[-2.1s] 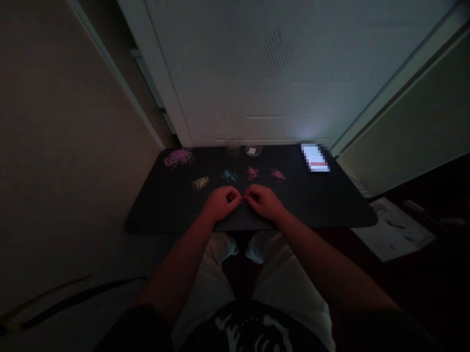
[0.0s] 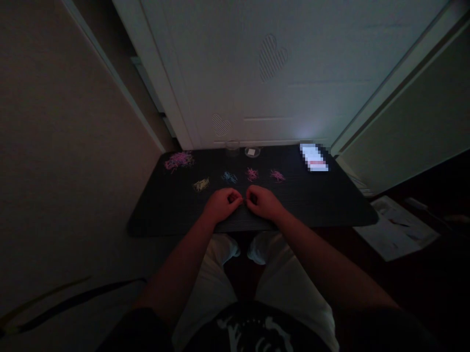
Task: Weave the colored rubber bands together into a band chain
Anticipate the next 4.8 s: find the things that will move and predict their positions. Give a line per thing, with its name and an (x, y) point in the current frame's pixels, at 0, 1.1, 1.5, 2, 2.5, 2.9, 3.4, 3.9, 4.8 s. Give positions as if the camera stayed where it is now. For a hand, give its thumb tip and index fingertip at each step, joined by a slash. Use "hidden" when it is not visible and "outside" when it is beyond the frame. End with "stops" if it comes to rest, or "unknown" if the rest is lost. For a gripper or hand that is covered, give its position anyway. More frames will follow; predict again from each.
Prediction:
pink rubber band: (245, 200) (244, 200) (244, 198) (241, 195) (244, 192) (242, 189) (243, 178) (241, 181) (242, 177)
left hand: (242, 200)/(241, 200) (241, 199)/(240, 200) (238, 194)/(238, 197) (239, 193)/(238, 194) (239, 193)/(238, 194) (235, 189)/(235, 192) (232, 179)/(230, 179) (228, 181)/(228, 180) (236, 177)/(233, 175)
right hand: (249, 202)/(249, 201) (249, 203)/(251, 202) (252, 202)/(254, 201) (245, 198)/(242, 194) (248, 192)/(247, 194) (249, 190)/(249, 193) (255, 182)/(255, 186) (254, 186)/(255, 189) (245, 184)/(246, 180)

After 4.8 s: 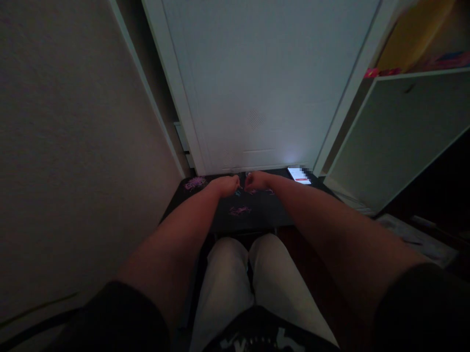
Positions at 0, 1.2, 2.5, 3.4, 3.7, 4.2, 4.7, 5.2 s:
pink rubber band: hidden hidden hidden (240, 211) (239, 210) (242, 203) stops
left hand: (239, 187)/(237, 186) (244, 192)/(242, 191) (229, 199)/(231, 203) (231, 212)/(232, 209) (235, 211)/(234, 210) (240, 205)/(241, 204) stops
right hand: (246, 192)/(247, 190) (247, 193)/(247, 194) (251, 186)/(249, 185) (245, 210)/(244, 211) (244, 208)/(244, 210) (241, 202)/(243, 205) (246, 198)/(247, 200) (247, 202)/(244, 201)

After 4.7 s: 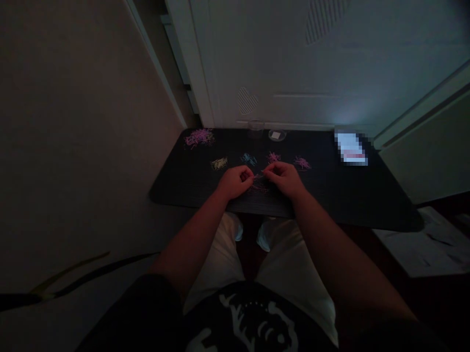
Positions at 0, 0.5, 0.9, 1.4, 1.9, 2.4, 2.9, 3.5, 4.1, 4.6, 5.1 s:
right hand: (263, 173)/(263, 175) (263, 178)/(260, 176) (261, 178)/(260, 179) (260, 179)/(260, 181) (263, 174)/(264, 176) (262, 176)/(262, 178) (262, 175)/(262, 177) (261, 180)/(261, 180) (258, 184)/(260, 176) (261, 181)/(260, 179) (262, 179)/(261, 180)

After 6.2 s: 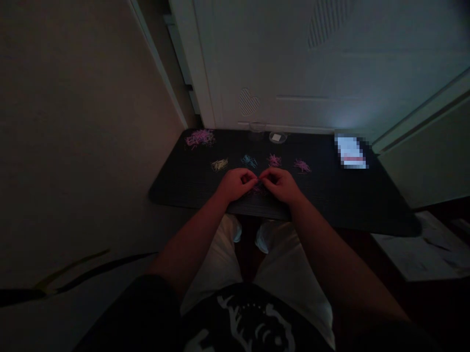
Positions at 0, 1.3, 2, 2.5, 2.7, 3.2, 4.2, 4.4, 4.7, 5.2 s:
left hand: (256, 181)/(255, 181) (255, 181)/(254, 182) (250, 174)/(247, 176) (253, 176)/(251, 177) (253, 178)/(252, 178) (254, 178)/(253, 179) (252, 177)/(252, 176) (252, 178)/(252, 177) (246, 181)/(253, 171) (255, 180)/(254, 175)

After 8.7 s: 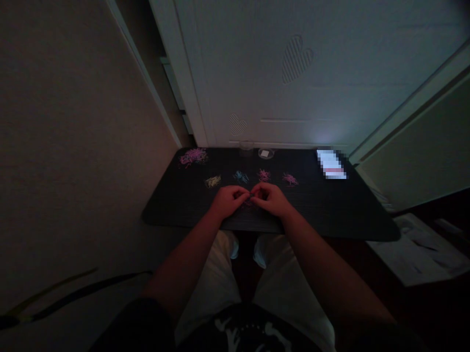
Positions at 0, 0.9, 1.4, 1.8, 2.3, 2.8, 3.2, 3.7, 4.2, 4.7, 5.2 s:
pink rubber band: (250, 195) (251, 194) (251, 193) (256, 188) (271, 181) (268, 181) hidden hidden hidden hidden hidden
left hand: (248, 195)/(248, 195) (248, 195)/(248, 195) (248, 195)/(245, 196) (246, 196)/(244, 197) (246, 196)/(244, 197) (236, 187)/(239, 186) (239, 193)/(245, 194) (241, 195)/(248, 194) (247, 198)/(249, 198) (247, 195)/(247, 196) (246, 192)/(246, 193)
right hand: (251, 200)/(252, 195) (254, 195)/(253, 197) (254, 194)/(254, 196) (257, 191)/(257, 192) (273, 182)/(271, 184) (271, 184)/(270, 182) (259, 195)/(254, 192) (256, 196)/(254, 197) (255, 195)/(253, 196) (259, 193)/(257, 193) (258, 192)/(254, 191)

